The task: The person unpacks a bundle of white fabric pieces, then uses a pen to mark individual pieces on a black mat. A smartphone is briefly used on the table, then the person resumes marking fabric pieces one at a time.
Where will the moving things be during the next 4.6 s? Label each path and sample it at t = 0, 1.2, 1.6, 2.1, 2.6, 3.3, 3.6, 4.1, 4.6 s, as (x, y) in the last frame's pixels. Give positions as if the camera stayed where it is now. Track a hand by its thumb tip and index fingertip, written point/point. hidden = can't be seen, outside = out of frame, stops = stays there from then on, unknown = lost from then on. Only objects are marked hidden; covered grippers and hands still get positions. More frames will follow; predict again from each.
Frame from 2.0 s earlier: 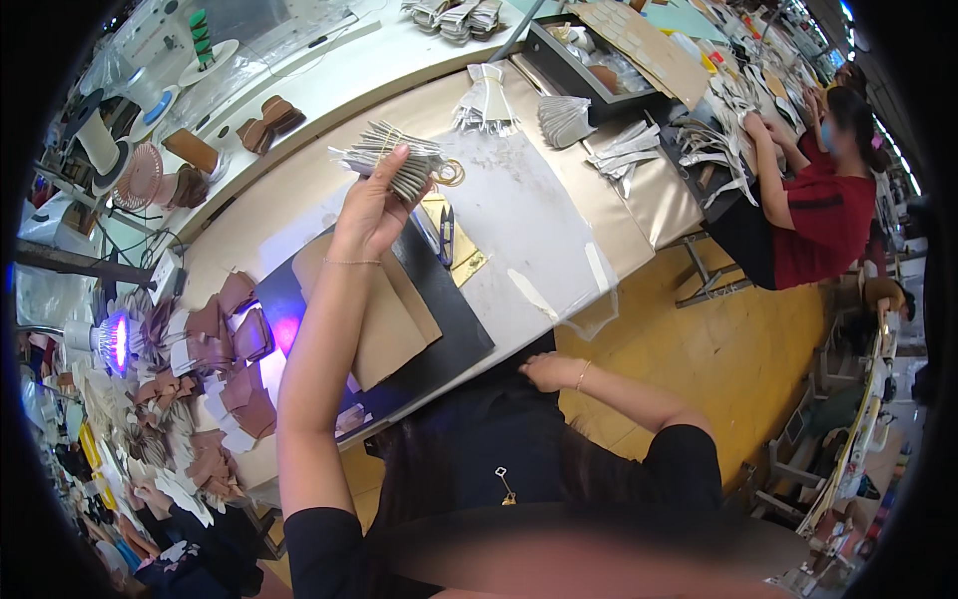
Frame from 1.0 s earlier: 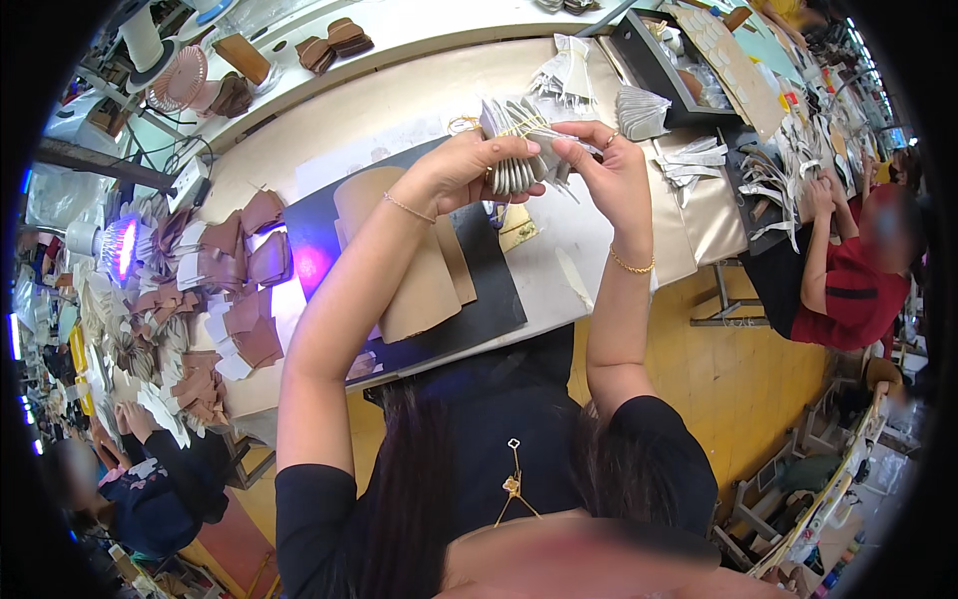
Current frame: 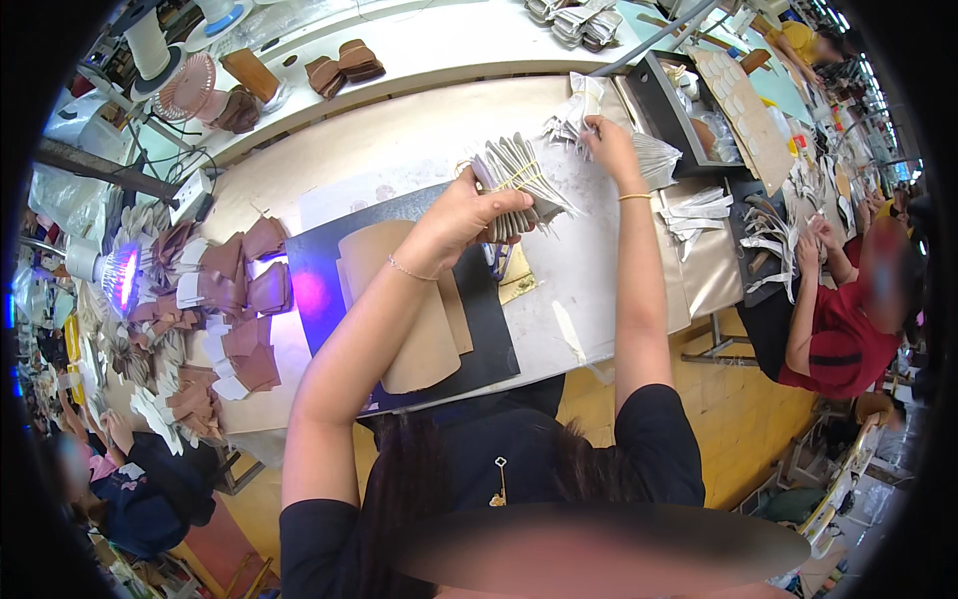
stack of grey-white rounded fabric pieces: (518, 186) (514, 181) (511, 188) (531, 230) (513, 270) (514, 199) (515, 242) (521, 228) (532, 189)
yellow rubber band: (516, 177) (510, 179) (515, 186) (587, 184) (692, 204) hidden hidden hidden hidden
left hand: (529, 196)/(512, 175) (495, 134)/(531, 150) (529, 164)/(538, 178) (540, 222)/(549, 220) (541, 278)/(522, 243) (498, 163)/(532, 180) (514, 186)/(538, 204) (512, 172)/(540, 195) (535, 225)/(545, 188)
right hand: (580, 135)/(588, 118) (546, 188)/(545, 169) (539, 203)/(540, 190) (606, 185)/(599, 181) (724, 184)/(718, 184) (562, 176)/(559, 160) (557, 223)/(527, 206) (561, 211)/(538, 189) (578, 190)/(559, 165)

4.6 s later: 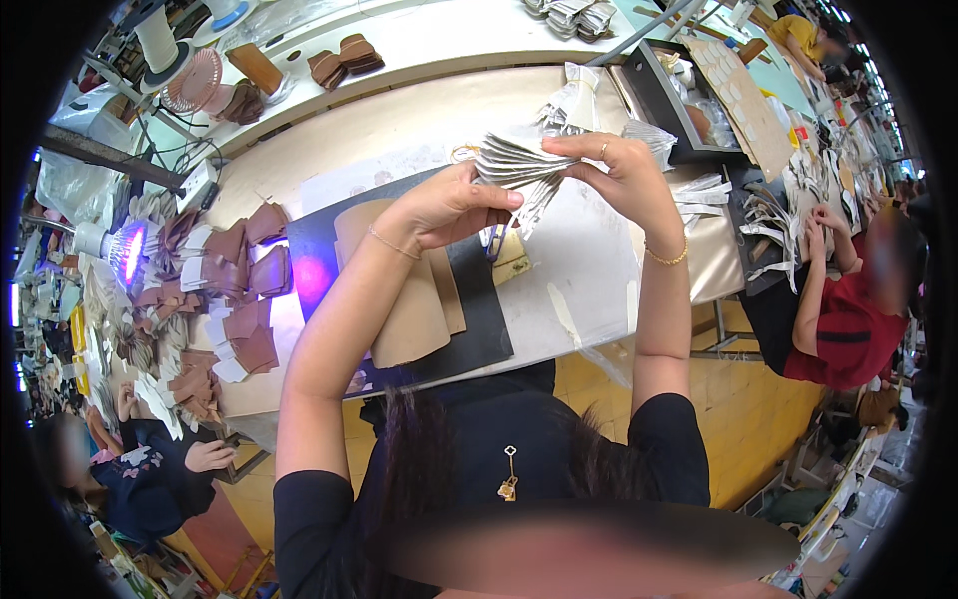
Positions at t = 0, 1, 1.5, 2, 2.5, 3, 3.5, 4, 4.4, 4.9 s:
stack of grey-white rounded fabric pieces: (522, 169) (505, 126) (503, 147) (604, 176) (595, 207) (587, 218) (593, 211) stops
bundle of white flared fabric pieces with tails: (572, 99) (572, 99) (572, 99) (572, 99) (572, 99) (572, 99) (572, 99) (572, 100) (539, 36) (431, 228)
rolled brown sheet: (401, 285) (401, 285) (401, 285) (401, 285) (401, 285) (381, 259) (339, 125) (343, 137) stops
yellow rubber band: (580, 83) (580, 83) (580, 83) (580, 83) (580, 83) (580, 83) (566, 68) (550, 51) (534, 36) (417, 197)
left hand: (522, 200)/(535, 168) (465, 130)/(474, 97) (460, 113)/(511, 123) (372, 152)/(387, 89) (421, 368)/(334, 307) (377, 312)/(344, 277) (322, 176)/(301, 139) (328, 212)/(291, 161) (390, 217)/(333, 147) (407, 195)/(427, 195)
right hand: (567, 169)/(548, 144) (529, 156)/(527, 137) (486, 171)/(521, 118) (607, 208)/(609, 163) (607, 239)/(596, 183) (573, 214)/(578, 177) (586, 128)/(592, 118) (556, 89)/(579, 92) (515, 61)/(547, 41) (439, 211)/(442, 189)

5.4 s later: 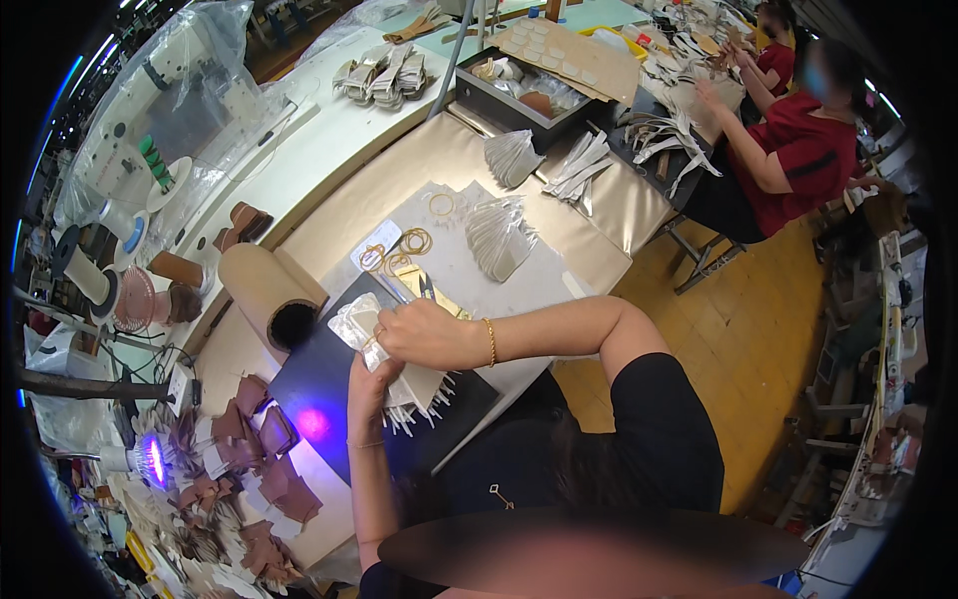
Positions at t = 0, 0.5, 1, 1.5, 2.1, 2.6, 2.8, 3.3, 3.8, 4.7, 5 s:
bundle of white flared fabric pieces with tails: (392, 364) (392, 367) (414, 418) (398, 380) (395, 377) (384, 380) (387, 384) (383, 387) (375, 395) (373, 402) (376, 403)
few white flared fabric pieces: hidden hidden hidden hidden hidden (377, 340) (416, 277) (403, 377) (399, 362) (406, 377) (395, 371)
yellow rubber band: (373, 340) (379, 348) (428, 278) (450, 198) (410, 260) hidden hidden hidden hidden hidden hidden
left hand: (398, 354)/(386, 330) (396, 361)/(383, 340) (417, 438)/(422, 399) (375, 378)/(394, 355) (392, 381)/(386, 353) (390, 381)/(369, 354) (372, 386)/(384, 357) (372, 387)/(379, 364) (367, 396)/(375, 371) (361, 406)/(370, 375) (361, 404)/(370, 376)
right hand: (399, 344)/(398, 334) (395, 342)/(398, 335) (420, 298)/(418, 288) (446, 181)/(448, 179) (412, 290)/(408, 276) (410, 348)/(396, 336) (420, 293)/(413, 286) (403, 383)/(400, 363) (402, 372)/(398, 361) (396, 384)/(382, 366) (399, 378)/(387, 361)

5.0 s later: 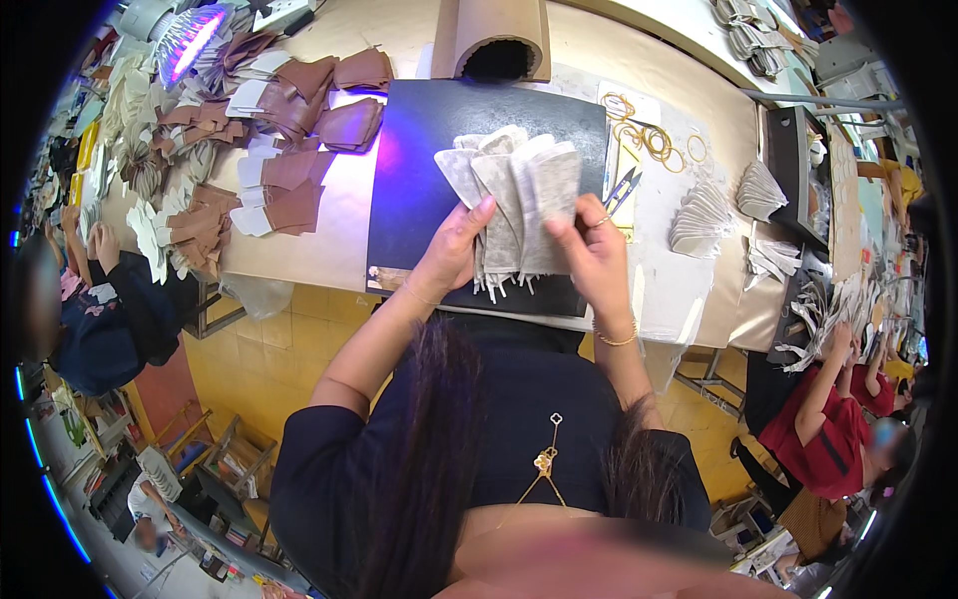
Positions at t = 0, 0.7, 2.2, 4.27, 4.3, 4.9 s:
bundle of white flared fabric pieces with tails: (491, 207) (454, 204) (460, 222) (507, 256) stops
few white flared fabric pieces: (548, 207) (558, 182) (564, 207) (555, 177) stops
left hand: (484, 195)/(506, 178) (463, 213)/(465, 183) (383, 192)/(481, 179) (459, 241)/(518, 211) (460, 244)/(518, 212) (455, 220)/(511, 222)
right hand: (549, 219)/(554, 193) (486, 230)/(500, 198) (565, 217)/(573, 218) (504, 270)/(530, 280) (505, 272)/(530, 282) (497, 292)/(517, 304)

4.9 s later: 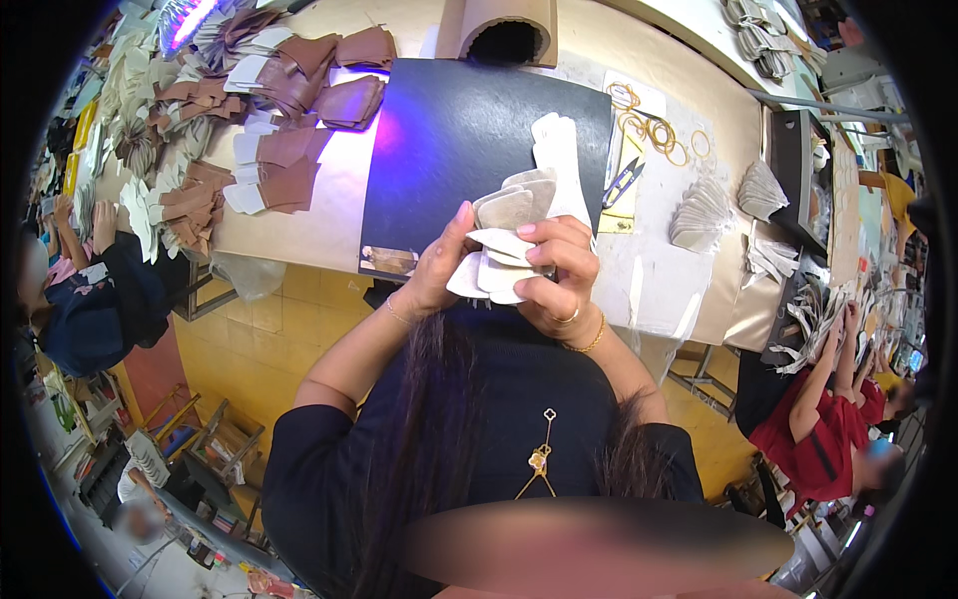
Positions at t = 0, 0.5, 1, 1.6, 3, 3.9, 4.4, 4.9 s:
bundle of white flared fabric pieces with tails: (504, 237) (517, 237) (522, 238) (546, 191) (478, 233) (474, 215) (475, 219) (468, 223)
dark thread snips: (623, 183) (623, 183) (623, 183) (623, 183) (627, 181) (658, 195) stops
yellow card template: (620, 199) (620, 199) (620, 199) (620, 199) (620, 199) (640, 175) (644, 188) (635, 182)
thin white marking pen: hidden hidden hidden hidden hidden hidden (638, 215) (650, 180)
left hand: (454, 200)/(511, 206) (476, 207)/(525, 214) (470, 191)/(544, 195) (489, 164)/(525, 179) (466, 266)/(472, 206) (465, 248)/(494, 202) (492, 267)/(504, 185) (515, 276)/(534, 189)
right hand: (494, 275)/(517, 287) (510, 261)/(531, 284) (511, 251)/(553, 203) (542, 189)/(584, 170) (616, 175)/(644, 154) (600, 200)/(606, 203) (640, 205)/(647, 187) (629, 175)/(641, 181)

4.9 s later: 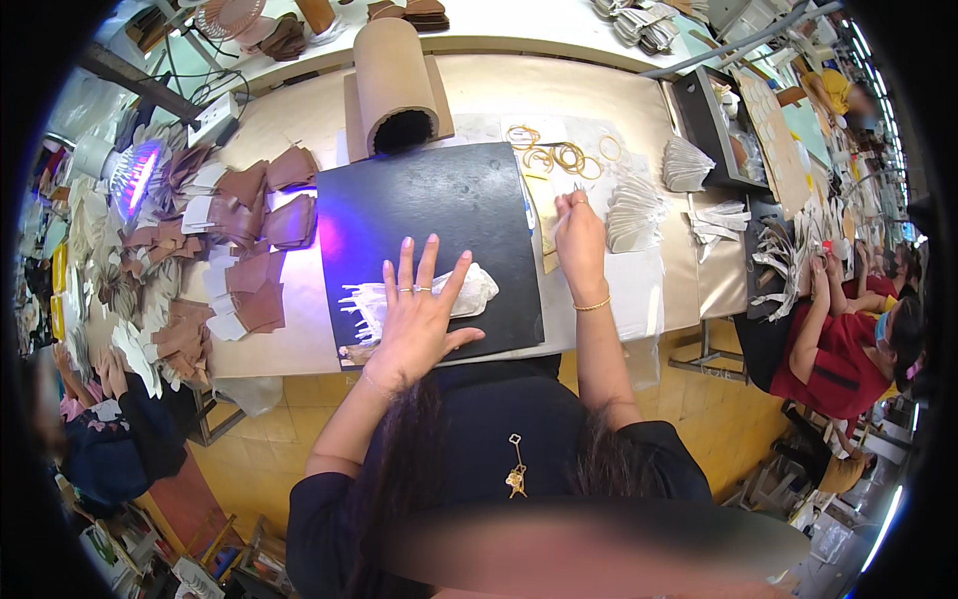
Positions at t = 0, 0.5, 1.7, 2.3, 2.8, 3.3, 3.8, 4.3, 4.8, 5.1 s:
yellow card template: (545, 217) (534, 228) (261, 314) (262, 311) (288, 291) (436, 232) (533, 217) (490, 232) (479, 262) (470, 264)
thin white marking pen: (573, 202) (573, 207) (325, 211) (327, 212) (368, 190) (505, 221) (488, 257) stops
left hand: (477, 334)/(466, 253) (475, 302)/(443, 230) (330, 247)/(313, 224) (332, 246)/(315, 222) (336, 249)/(318, 221) (400, 200)/(406, 175) (478, 200)/(488, 162) (446, 219)/(454, 183) (436, 251)/(442, 210) (428, 256)/(435, 213)
right hand: (553, 205)/(566, 206) (554, 215)/(570, 208) (284, 223)/(299, 227) (284, 224)/(302, 226) (307, 194)/(313, 193) (490, 211)/(485, 205) (473, 255)/(478, 245) stops

